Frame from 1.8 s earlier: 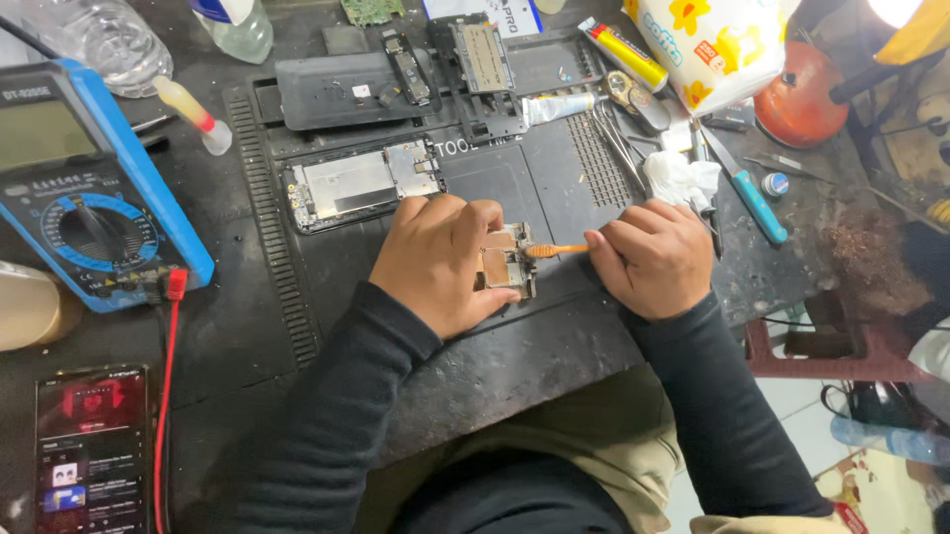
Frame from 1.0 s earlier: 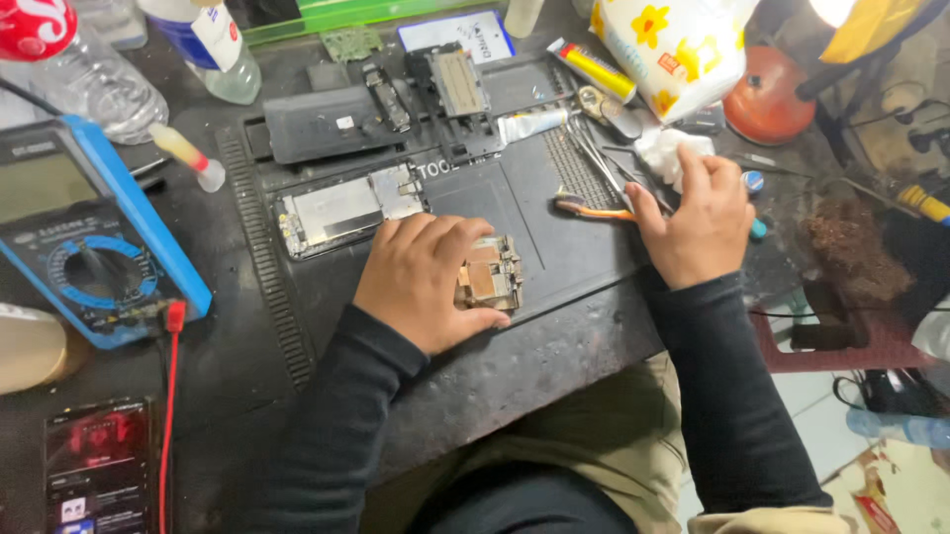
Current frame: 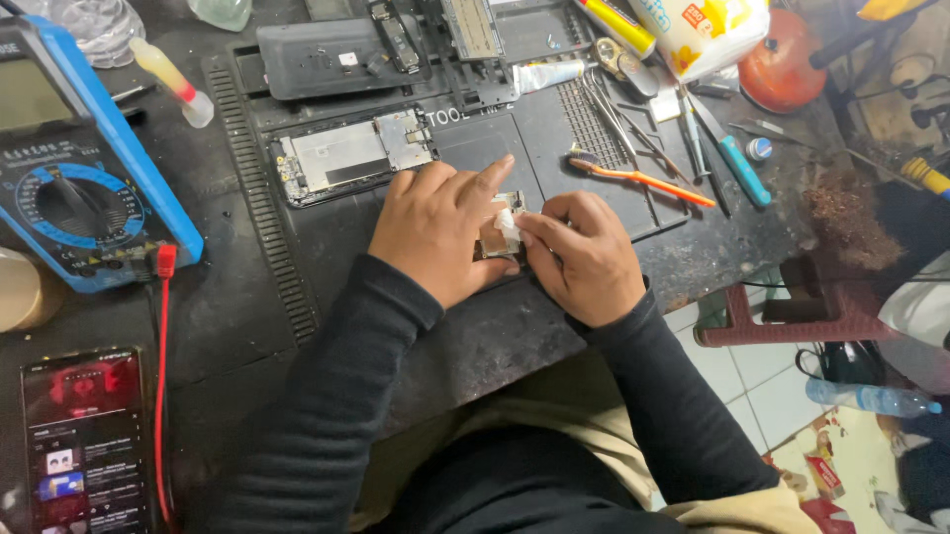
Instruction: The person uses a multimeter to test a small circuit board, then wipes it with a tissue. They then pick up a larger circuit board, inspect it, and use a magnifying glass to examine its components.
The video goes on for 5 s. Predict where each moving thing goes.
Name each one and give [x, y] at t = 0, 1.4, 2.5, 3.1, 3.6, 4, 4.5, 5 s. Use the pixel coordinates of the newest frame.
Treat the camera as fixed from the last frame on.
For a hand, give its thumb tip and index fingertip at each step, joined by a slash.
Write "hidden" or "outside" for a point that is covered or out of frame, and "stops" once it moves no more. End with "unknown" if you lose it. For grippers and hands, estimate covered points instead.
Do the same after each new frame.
crumpled white tissue: [508, 224] [593, 143] [609, 114] stops
phone circuit board with copper foil: [500, 230] [507, 232] [489, 145] [428, 145] [420, 149] [407, 143] [417, 135] [412, 116]
worn metal circuit board clamp: [497, 236] [505, 239] [487, 177] [441, 172] [429, 169] [411, 159] [422, 152] [419, 123]
tiny black phone component: hidden hidden hidden [341, 66] [346, 76] [413, 16] [491, 158] hidden
left hand: [500, 286]/[508, 173] [502, 280]/[522, 172] [485, 140]/[485, 148] [430, 172]/[433, 127] [422, 179]/[421, 142] [409, 167]/[404, 148] [398, 162]/[375, 112] [436, 177]/[358, 122]
right hand: [526, 241]/[519, 230] [569, 201]/[576, 159] [520, 88]/[479, 103] [354, 89]/[349, 72] [348, 89]/[354, 88] [418, 32]/[421, 27] [508, 163]/[494, 162] [436, 163]/[455, 125]

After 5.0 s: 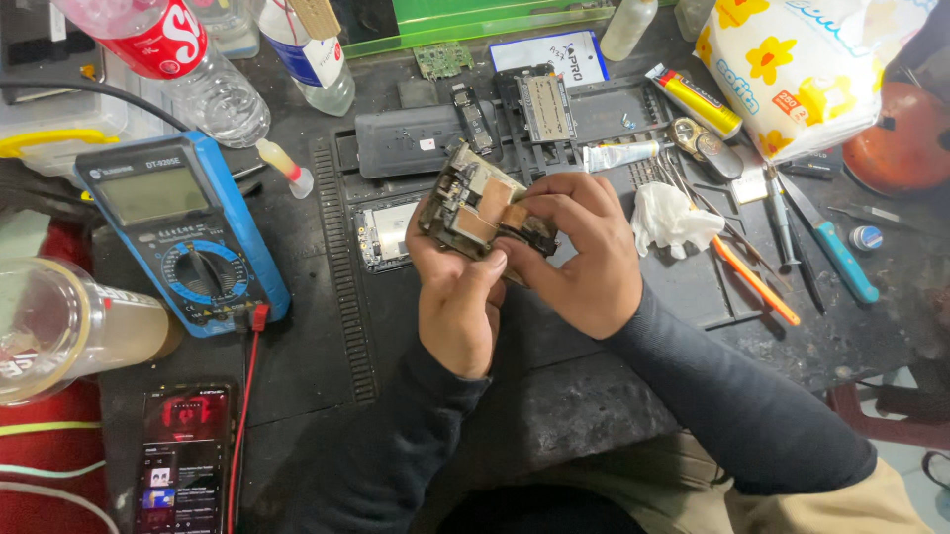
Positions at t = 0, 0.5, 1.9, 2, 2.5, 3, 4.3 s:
phone circuit board with copper foil: [482, 206] [479, 206] [483, 209] [483, 214] [556, 198] [547, 296] [562, 308]
worn metal circuit board clamp: [488, 212] [481, 210] [482, 213] [482, 211] [470, 204] [469, 199] [901, 314]
left hand: [500, 260]/[435, 200] [496, 253]/[405, 194] [452, 253]/[426, 193] [452, 254]/[424, 196] [449, 236]/[399, 187] [468, 268]/[394, 179] [617, 339]/[611, 263]
right hand: [501, 247]/[522, 214] [495, 237]/[514, 224] [502, 231]/[520, 239] [504, 228]/[513, 232] [565, 206]/[560, 212] [608, 314]/[568, 288] [879, 362]/[927, 334]

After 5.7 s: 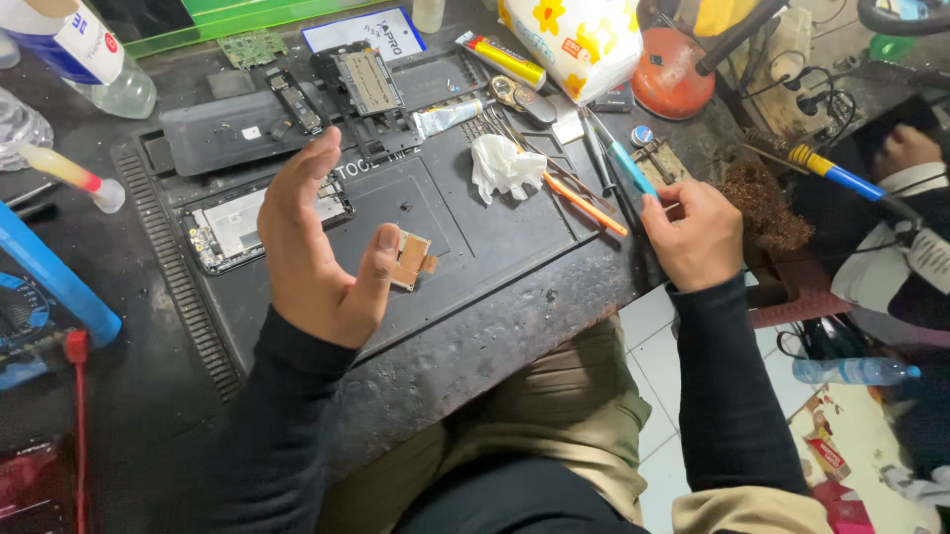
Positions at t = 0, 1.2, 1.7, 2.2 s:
knife with teal handle: [623, 157] [702, 169] [629, 181] [629, 181]
left hand: [384, 234]/[335, 161] [605, 206]/[607, 207] [471, 307]/[504, 274] [483, 399]/[458, 351]
right hand: [652, 207]/[658, 209] [716, 227]/[724, 226] [676, 254]/[665, 243] [631, 326]/[600, 326]

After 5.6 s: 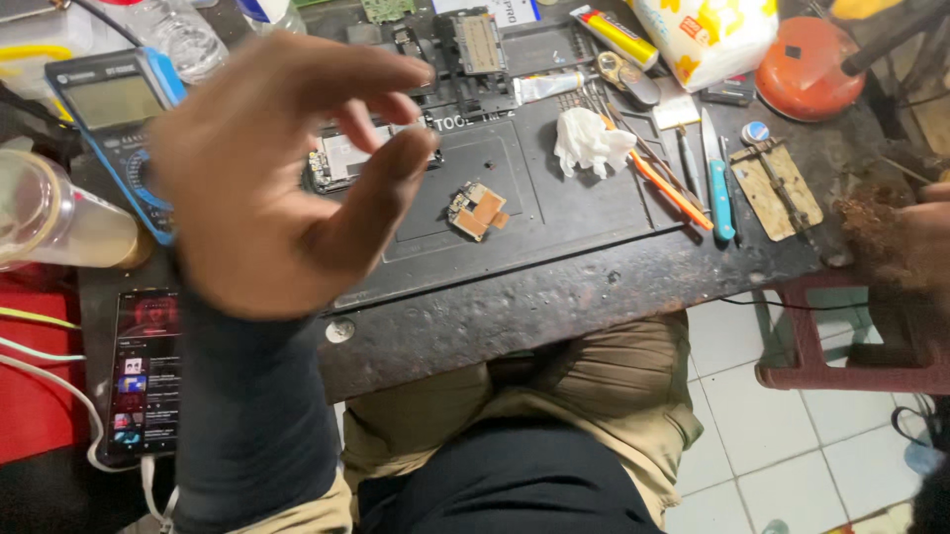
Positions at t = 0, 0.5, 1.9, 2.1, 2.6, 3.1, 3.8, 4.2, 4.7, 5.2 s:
phone circuit board with copper foil: [477, 211] [477, 211] [477, 211] [477, 211] [477, 211] [477, 211] [477, 211] [473, 216] [461, 126] [457, 133]
worn metal circuit board clamp: [775, 190] [775, 190] [909, 240] outside outside hidden hidden hidden hidden hidden
left hand: [409, 138]/[390, 75] [442, 183]/[401, 197] [452, 208]/[422, 215] [453, 209]/[424, 218] [449, 208]/[421, 218] [469, 195]/[444, 207] [383, 151]/[389, 139] [401, 172]/[410, 179] [432, 139]/[466, 135] [449, 137]/[454, 127]
right hand: [777, 266]/[793, 214] [490, 56]/[512, 64] [911, 297]/[928, 302] outside outside outside [487, 197]/[477, 176] [492, 220]/[481, 194] [491, 135]/[507, 128] [471, 140]/[492, 129]

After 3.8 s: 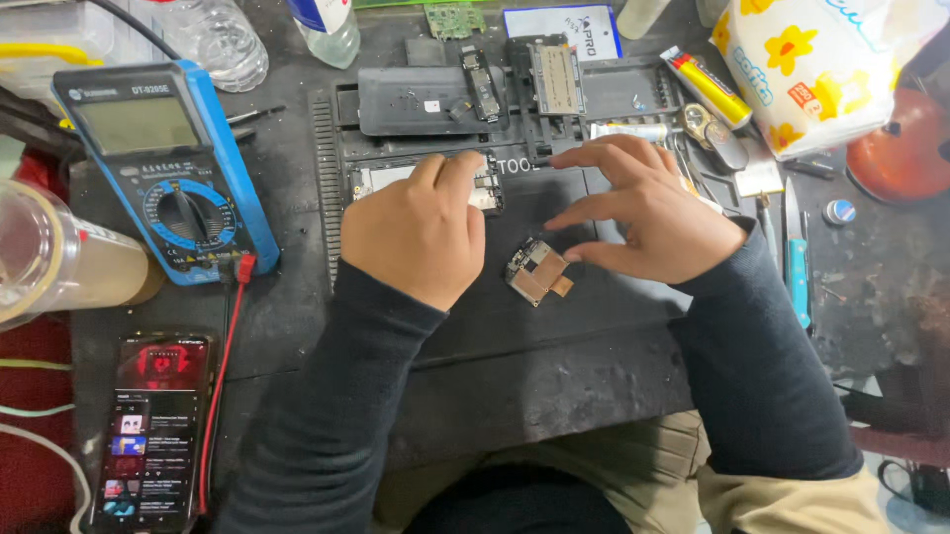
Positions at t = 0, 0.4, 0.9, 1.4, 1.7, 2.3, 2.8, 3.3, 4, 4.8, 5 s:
phone circuit board with copper foil: [537, 271] [540, 275] [561, 195] [563, 209] [580, 253] [572, 227] [569, 224] [572, 212] [505, 181] [528, 186] [529, 184]
left hand: [461, 206]/[467, 190] [473, 225]/[479, 232] [541, 219]/[566, 206] [559, 218]/[567, 207] [561, 237]/[573, 257] [577, 219]/[538, 247] [559, 211]/[515, 259] [545, 211]/[525, 249] [472, 204]/[448, 236] [485, 191]/[466, 247] [470, 187]/[460, 246]
right hand: [566, 264]/[556, 237] [562, 282]/[551, 252] [587, 202]/[606, 196] [573, 213]/[599, 203] [633, 257]/[629, 258] [645, 215]/[606, 195] [643, 278]/[591, 205] [620, 314]/[543, 232] [542, 462]/[565, 450] [662, 476]/[651, 456] [624, 365]/[665, 399]

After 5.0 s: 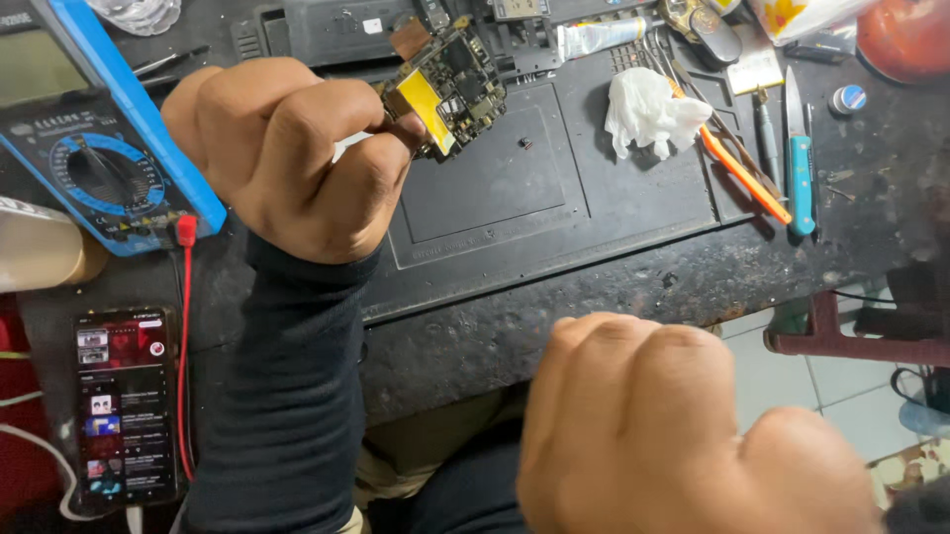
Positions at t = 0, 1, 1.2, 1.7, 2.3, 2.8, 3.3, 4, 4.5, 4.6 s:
phone circuit board with copper foil: [447, 92] [447, 179] [448, 181] [452, 184] [452, 187] [464, 184] [463, 174] [441, 88] stops
left hand: [372, 101]/[377, 176] [399, 124]/[404, 162] [400, 123]/[402, 160] [413, 124]/[406, 158] [428, 138]/[413, 148] [417, 124]/[409, 154] [437, 125]/[425, 132] [465, 155]/[414, 29] [472, 151]/[419, 27] [471, 150]/[415, 24]
right hand: [572, 285]/[624, 318] [503, 225]/[525, 188] [501, 234]/[527, 197] [506, 239]/[532, 210] [501, 241]/[533, 218] [519, 229]/[551, 200] [516, 225]/[545, 200] [558, 100]/[562, 96] [686, 72]/[726, 42] [685, 74]/[729, 31]

